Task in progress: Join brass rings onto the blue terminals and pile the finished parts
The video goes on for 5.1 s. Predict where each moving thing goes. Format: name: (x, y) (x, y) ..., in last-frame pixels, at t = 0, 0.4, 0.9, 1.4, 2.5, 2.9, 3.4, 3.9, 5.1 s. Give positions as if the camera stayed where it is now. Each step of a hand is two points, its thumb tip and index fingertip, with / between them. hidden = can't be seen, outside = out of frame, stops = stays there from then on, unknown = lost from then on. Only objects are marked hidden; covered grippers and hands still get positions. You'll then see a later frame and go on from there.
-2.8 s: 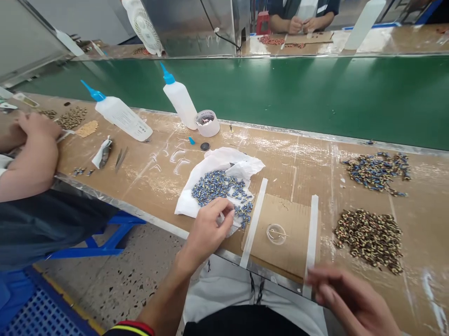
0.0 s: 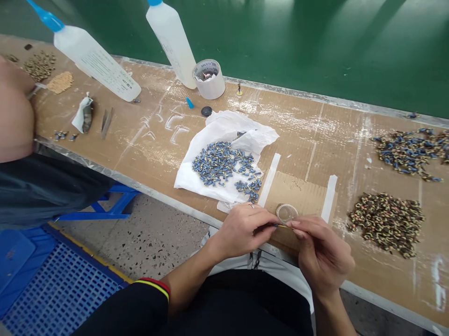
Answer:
thin wooden toothpick: (283, 225) (285, 224) (291, 215) stops
small blue terminal: (274, 225) (275, 225) (274, 220) (275, 220) (294, 242) (291, 244) (286, 248) (290, 246) (289, 251)
small brass ring: hidden hidden hidden (350, 214) (300, 241) (296, 243) (289, 249) (294, 246) (292, 251)
left hand: (275, 229)/(281, 227) (276, 227)/(281, 226) (272, 223)/(281, 223) (269, 222)/(280, 220) (291, 244)/(293, 245) (286, 239)/(287, 246) (279, 244)/(277, 253) (289, 247)/(286, 248) (283, 247)/(277, 253)
right hand: (297, 230)/(292, 229) (301, 228)/(299, 226) (310, 222)/(312, 208) (356, 229)/(350, 216) (302, 250)/(302, 248) (298, 251)/(300, 257) (295, 254)/(300, 269) (297, 254)/(297, 258) (296, 255)/(296, 268)

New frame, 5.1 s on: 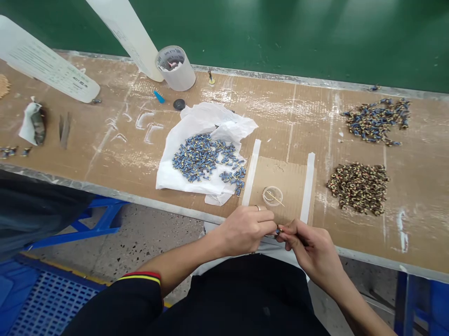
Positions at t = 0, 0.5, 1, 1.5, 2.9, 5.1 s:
small blue terminal: (277, 231) (277, 232) (280, 229) (280, 232) (401, 133) hidden
small brass ring: (280, 231) (279, 232) (284, 229) (285, 232) (403, 132) hidden
left hand: (271, 228)/(267, 234) (268, 229)/(267, 236) (278, 233)/(272, 235) (281, 238)/(275, 241) (273, 243)/(271, 252) (246, 193)/(250, 198)
right hand: (284, 233)/(285, 244) (282, 234)/(283, 244) (287, 232)/(281, 228) (296, 233)/(284, 227) (401, 139)/(394, 139) unknown

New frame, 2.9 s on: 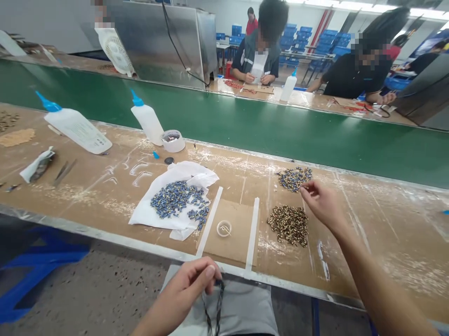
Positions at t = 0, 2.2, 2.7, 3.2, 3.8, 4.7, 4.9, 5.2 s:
thin wooden toothpick: (226, 231) (226, 231) (226, 231) (226, 231) (222, 232) (230, 233) (235, 240) (232, 246)
small blue terminal: hidden (206, 226) (209, 222) (208, 243) (218, 252) (218, 252) (220, 251) (222, 250)
left hand: (215, 265)/(218, 282) (205, 227)/(208, 233) (206, 223)/(210, 227) (206, 242)/(210, 243) (214, 253)/(219, 255) (218, 254)/(221, 254) stops

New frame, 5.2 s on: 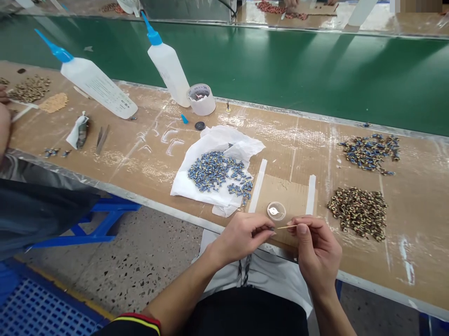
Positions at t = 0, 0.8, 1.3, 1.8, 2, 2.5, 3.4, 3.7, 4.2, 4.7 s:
thin wooden toothpick: (286, 227) (280, 227) (280, 228) (281, 208) (278, 210) stops
small blue terminal: (273, 229) (272, 228) (270, 231) (270, 230) (270, 229) (269, 233) (272, 233) (273, 233) (274, 239) (269, 241)
small brass ring: hidden hidden hidden hidden (345, 223) (339, 223) (282, 229) (278, 232) (277, 237) (271, 240)
left hand: (273, 233)/(274, 232) (274, 234)/(276, 234) (274, 236)/(274, 235) (269, 232)/(270, 232) (269, 231)/(271, 231) (268, 234)/(267, 235) (271, 233)/(271, 239) (272, 235)/(271, 239) (271, 237)/(268, 243) (265, 238)/(262, 246)
right hand: (299, 226)/(295, 224) (289, 230)/(285, 228) (291, 229)/(288, 227) (295, 215)/(290, 206) (348, 228)/(343, 224) (341, 228)/(343, 231) (283, 238)/(284, 232) (281, 240)/(280, 235) (280, 245)/(280, 251) (274, 246)/(277, 257)

